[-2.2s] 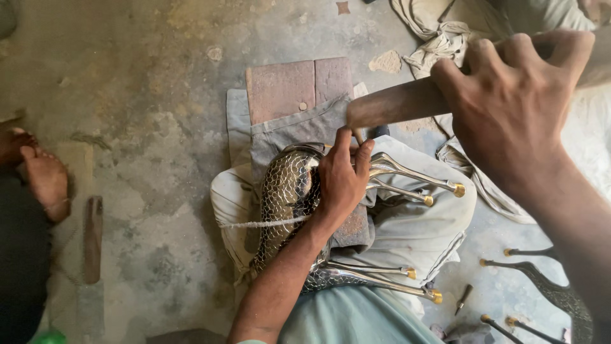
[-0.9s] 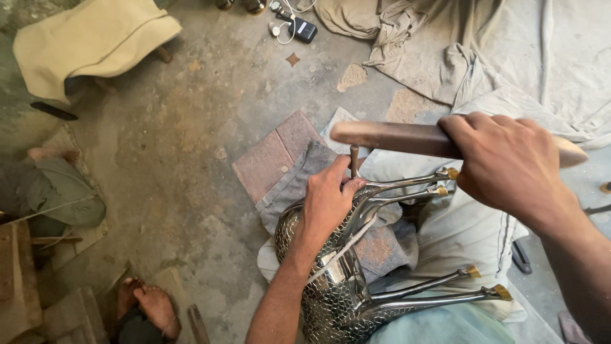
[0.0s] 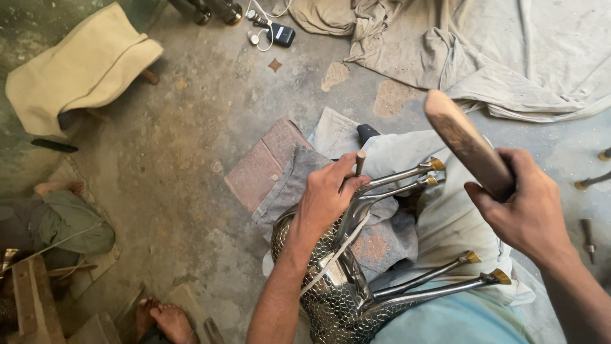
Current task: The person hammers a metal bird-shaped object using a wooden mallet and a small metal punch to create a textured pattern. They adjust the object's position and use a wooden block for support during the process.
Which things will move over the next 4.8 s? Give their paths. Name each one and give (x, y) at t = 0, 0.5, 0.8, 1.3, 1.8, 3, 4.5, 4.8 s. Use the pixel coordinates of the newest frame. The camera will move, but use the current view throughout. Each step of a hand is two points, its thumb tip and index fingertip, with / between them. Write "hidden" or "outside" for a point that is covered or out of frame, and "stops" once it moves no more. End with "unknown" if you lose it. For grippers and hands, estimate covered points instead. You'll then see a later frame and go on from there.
wooden mallet stick: (482, 158) (473, 168) (480, 171) (488, 139) (450, 126) (477, 174) (472, 167) (447, 162)
small metal punch: (359, 165) (363, 176) (357, 166) (362, 166) (349, 164) (376, 169) (349, 182) (348, 181)
left hand: (370, 179)/(361, 151) (367, 185)/(367, 166) (369, 178)/(359, 158) (372, 183)/(364, 162) (364, 180)/(351, 165) (372, 186)/(375, 165) (359, 188)/(353, 172) (356, 188)/(353, 169)
right hand: (470, 185)/(497, 151) (481, 188)/(484, 153) (495, 192)/(494, 156) (476, 169)/(499, 133) (462, 156)/(466, 111) (486, 197)/(485, 158) (469, 175)/(458, 145) (453, 173)/(447, 144)

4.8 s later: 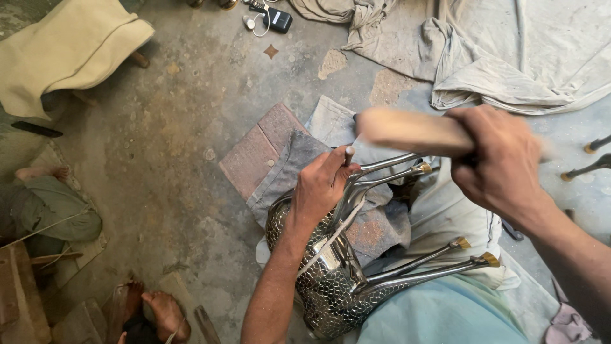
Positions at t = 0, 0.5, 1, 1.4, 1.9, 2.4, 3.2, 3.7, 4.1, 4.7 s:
wooden mallet stick: (449, 136) (447, 135) (465, 152) (464, 146) (468, 148) (461, 156) (450, 147) (459, 159) (448, 161) (476, 140)
small metal punch: (347, 159) (350, 159) (351, 164) (367, 157) (357, 162) (354, 162) (359, 159) (370, 160) (373, 159) (354, 160)
left hand: (355, 167)/(353, 147) (357, 169)/(352, 150) (357, 171)/(354, 148) (363, 169)/(367, 149) (360, 172)/(356, 152) (357, 170)/(358, 151) (353, 171)/(358, 151) (360, 174)/(364, 156) (357, 171)/(366, 156) (355, 170)/(355, 151)
right hand: (454, 148)/(449, 117) (454, 149)/(457, 120) (468, 160)/(454, 129) (470, 170)/(468, 141) (469, 173)/(479, 144) (456, 167)/(459, 135) (451, 170)/(465, 138) (459, 170)/(460, 141) (454, 182)/(456, 152) (465, 165)/(484, 135)

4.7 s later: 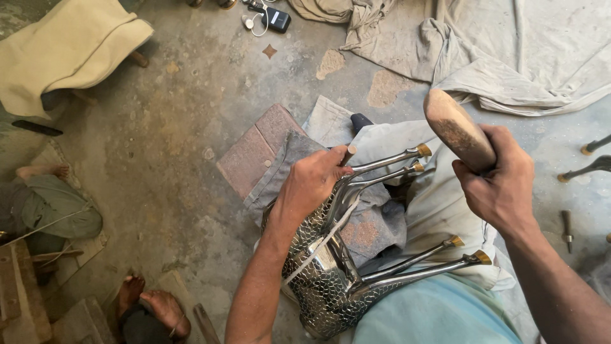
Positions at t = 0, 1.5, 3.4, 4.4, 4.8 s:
wooden mallet stick: (466, 137) (522, 165) (468, 130) hidden hidden
small metal punch: (347, 158) (347, 156) (263, 334) hidden hidden
left hand: (348, 168)/(348, 149) (340, 173)/(342, 152) (260, 324)/(253, 318) (318, 305)/(314, 298) (319, 322)/(308, 316)
right hand: (456, 162)/(474, 132) (502, 194)/(524, 175) (442, 127)/(447, 102) (468, 208)/(477, 195) (466, 148)/(472, 138)

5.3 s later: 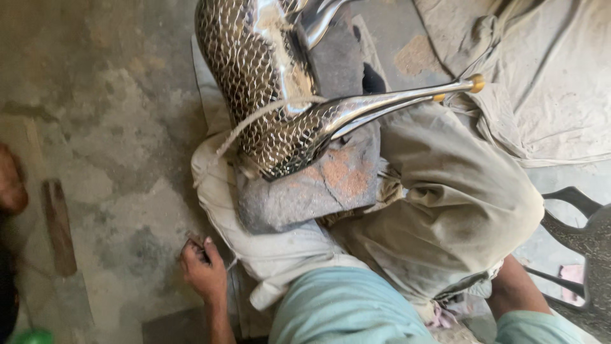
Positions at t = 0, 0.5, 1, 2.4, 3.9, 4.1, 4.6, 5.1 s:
small metal punch: (200, 251) (212, 221) (287, 221) (404, 215) (374, 212) (372, 202) (372, 188) (373, 197)
small sharpening stone: hidden hidden (433, 209) hidden (356, 183) stops
left hand: (208, 228)/(193, 230) (229, 208)/(214, 213) (308, 223)/(290, 200) (377, 204)/(376, 157) (359, 207)/(344, 179) stops
right hand: (456, 162)/(458, 158) (448, 165)/(447, 161) (463, 195)/(468, 183) (401, 219)/(403, 205) (377, 222)/(375, 207) (379, 211)/(375, 197) (378, 198)/(374, 189) (379, 196)/(374, 189)

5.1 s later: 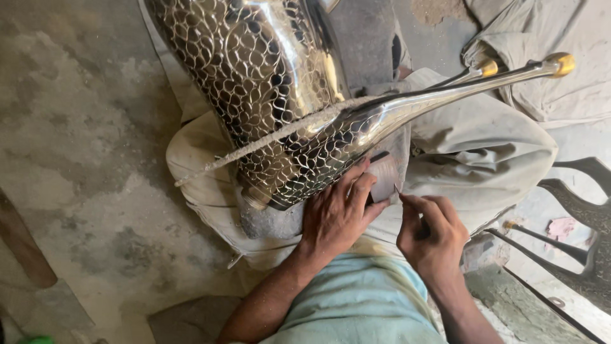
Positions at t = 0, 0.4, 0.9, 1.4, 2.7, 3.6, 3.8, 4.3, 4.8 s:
small metal punch: (403, 198) (403, 195) (398, 178) (404, 194) (404, 197) (415, 210) (409, 209) (406, 207) (404, 199)
right hand: (409, 195)/(405, 189) (409, 195)/(404, 187) (408, 190)/(404, 184) (410, 194)/(405, 189) (411, 196)/(407, 192) (413, 216)/(419, 199) (412, 220)/(413, 204) (410, 217)/(407, 203) (409, 203)/(405, 196)

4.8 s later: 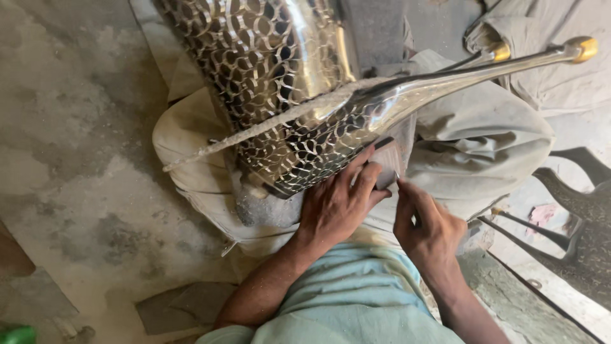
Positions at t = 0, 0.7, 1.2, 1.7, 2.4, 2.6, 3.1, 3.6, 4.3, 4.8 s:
small metal punch: (401, 184) (398, 164) (404, 188) (403, 185) (403, 187) (402, 166) (397, 152) (405, 195) (405, 198) (397, 177)
right hand: (406, 189)/(403, 182) (405, 179)/(401, 169) (408, 185)/(404, 179) (405, 184)/(402, 177) (407, 185)/(404, 179) (404, 177)/(403, 172) (403, 167)/(400, 157) (406, 206)/(408, 187) (403, 210)/(406, 192) (404, 191)/(404, 178)

